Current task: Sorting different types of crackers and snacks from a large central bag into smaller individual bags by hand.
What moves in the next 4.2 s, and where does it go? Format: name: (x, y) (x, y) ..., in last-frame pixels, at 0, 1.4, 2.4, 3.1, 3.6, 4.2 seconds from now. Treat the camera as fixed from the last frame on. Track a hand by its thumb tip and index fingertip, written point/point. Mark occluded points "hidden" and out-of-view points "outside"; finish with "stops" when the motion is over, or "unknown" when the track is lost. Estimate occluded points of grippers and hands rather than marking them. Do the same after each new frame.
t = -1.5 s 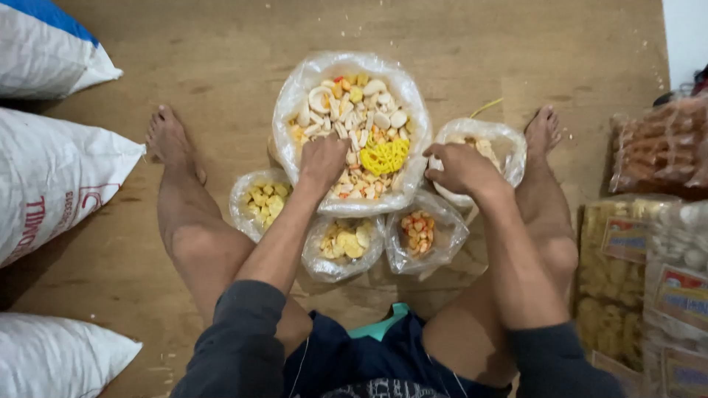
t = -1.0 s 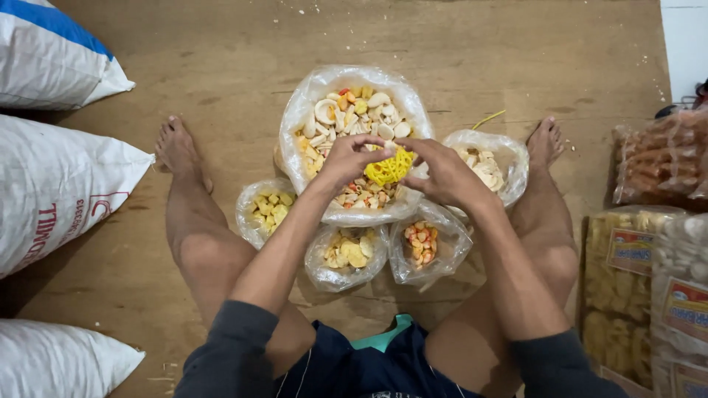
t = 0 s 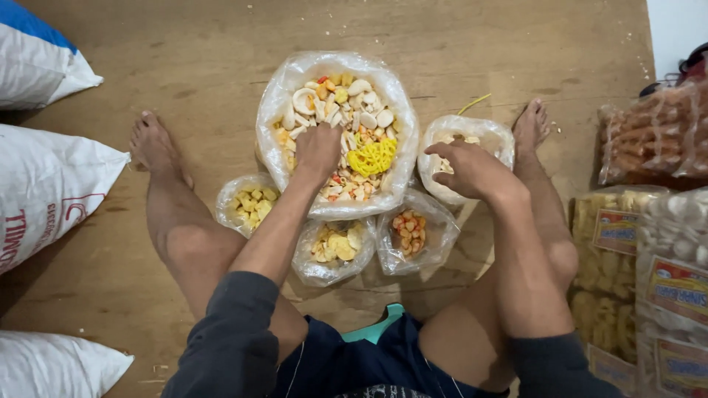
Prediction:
yellow lattice cracker: (372, 157) (372, 157) (372, 157) (372, 157) (372, 157) (352, 165)
left hand: (333, 145)/(339, 138) (346, 147)/(354, 145) (327, 160)/(328, 155) (323, 171)/(326, 171) (338, 217)/(328, 209) (329, 242)/(327, 225)
right hand: (438, 178)/(432, 152) (447, 186)/(443, 161) (473, 168)/(464, 151) (384, 182)/(376, 171) (341, 204)/(329, 192) (360, 184)/(349, 157)

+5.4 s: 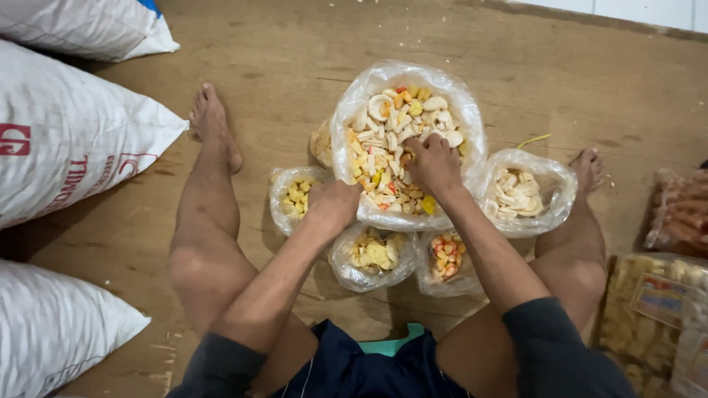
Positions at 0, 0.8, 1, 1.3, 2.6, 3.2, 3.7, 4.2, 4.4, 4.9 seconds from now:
left hand: (352, 209)/(354, 209) (389, 182)/(383, 171) (395, 184)/(384, 177) (389, 226)/(381, 219) (370, 215)/(362, 205) (393, 207)/(399, 195) (389, 192)/(387, 184) (388, 203)/(382, 194) (385, 199)/(379, 192) (377, 201)/(371, 194)
right hand: (406, 165)/(406, 144) (393, 168)/(393, 173) (396, 176)/(394, 180) (426, 172)/(427, 159) (405, 169)/(409, 160) (423, 195)/(426, 184) (462, 227)/(458, 216) (412, 169)/(408, 163) (407, 167)/(410, 168) (408, 174)/(410, 170)

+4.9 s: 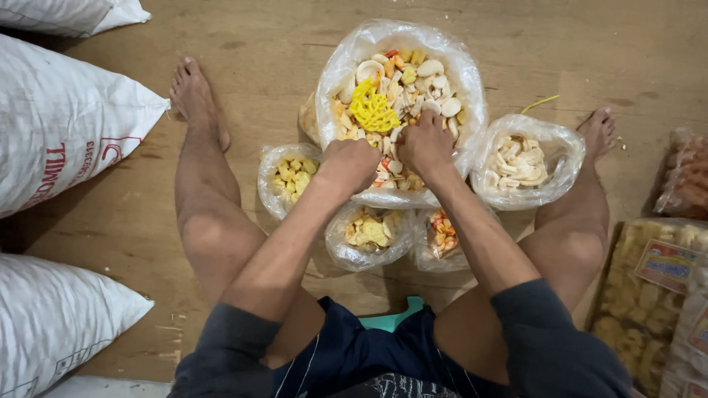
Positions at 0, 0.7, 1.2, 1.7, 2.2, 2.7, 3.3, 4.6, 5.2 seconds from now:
small red-orange cracker: hidden (417, 167) (452, 217) hidden hidden hidden hidden hidden hidden
left hand: (370, 178)/(364, 170) (416, 179)/(401, 181) (394, 181)/(385, 176) (387, 170)/(375, 168) (370, 164)/(361, 158) (368, 166)/(361, 158) (383, 204)/(378, 192) (392, 192)/(382, 169) (378, 235)/(377, 221)
right hand: (403, 147)/(405, 143) (421, 167)/(418, 169) (452, 230)/(450, 222) (438, 165)/(432, 156) (430, 142)/(426, 138) (434, 149)/(436, 138) (384, 189)/(380, 196) (414, 159)/(417, 166) (444, 155)/(447, 146)

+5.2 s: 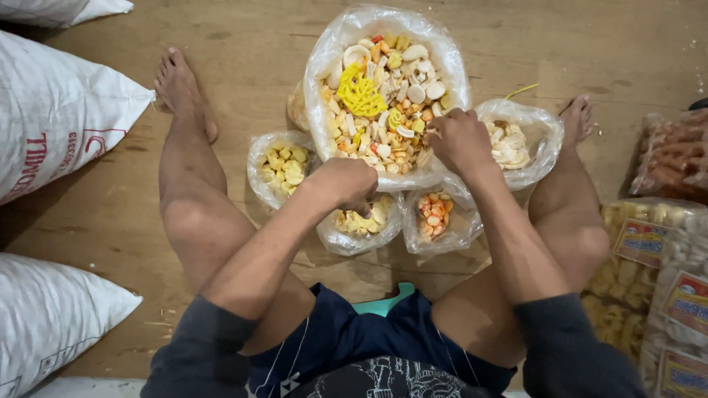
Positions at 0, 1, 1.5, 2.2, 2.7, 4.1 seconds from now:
left hand: (365, 217)/(364, 204) (377, 158)/(374, 140) (318, 175)/(304, 163) (358, 164)/(352, 143) (368, 179)/(366, 163) (340, 153)/(339, 137)
right hand: (428, 139)/(431, 131) (378, 146)/(372, 138) (396, 148)/(401, 138) (391, 140)/(389, 135) (403, 142)/(397, 139) (405, 142)/(411, 138)

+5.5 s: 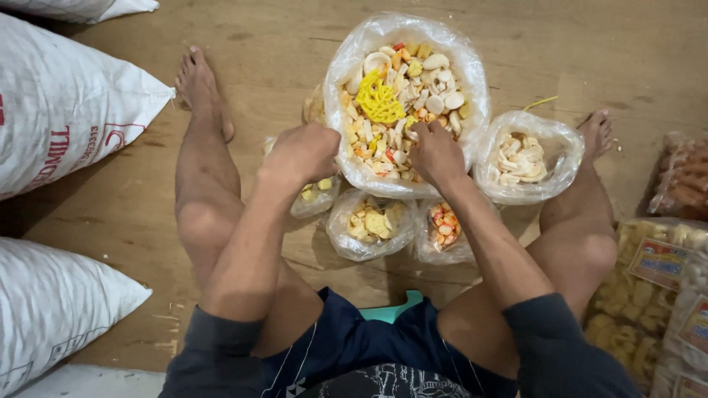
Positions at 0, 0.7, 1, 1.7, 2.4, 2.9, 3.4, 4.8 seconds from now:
white cracker strips: hidden hidden hidden hidden hidden (440, 157) (513, 152) hidden
left hand: (333, 172)/(328, 163) (351, 174)/(345, 161) (371, 166)/(368, 153) (392, 150)/(393, 144) (385, 141)/(385, 142) (429, 162)/(429, 157) (405, 148)/(410, 137) (448, 155)/(456, 130)
right hand: (414, 152)/(413, 131) (418, 151)/(414, 143) (411, 152)/(409, 139) (530, 169)/(531, 159) (465, 165)/(467, 156) (447, 167)/(450, 152) (504, 157)/(512, 148) (461, 155)/(470, 145)

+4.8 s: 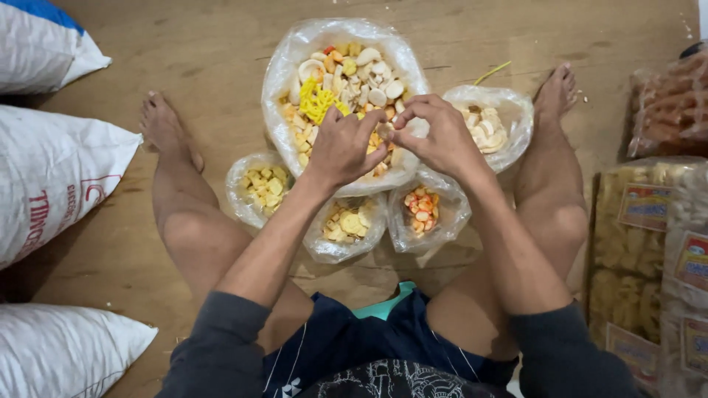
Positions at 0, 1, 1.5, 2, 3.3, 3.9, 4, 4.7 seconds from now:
white oval cracker: hidden hidden hidden hidden (375, 139) (394, 136) (418, 127) hidden
left hand: (386, 142)/(384, 116) (352, 158)/(358, 161) (380, 158)/(380, 147) (364, 162)/(369, 140) (374, 147)/(374, 137) (387, 133)/(386, 124) (375, 137)/(373, 125) (349, 159)/(350, 156)
right hand: (392, 139)/(399, 128) (450, 128)/(455, 118) (393, 159)/(392, 143) (397, 152)/(399, 145) (414, 158)/(411, 137) (399, 148)/(404, 141) (423, 141)/(429, 133) (453, 137)/(454, 122)

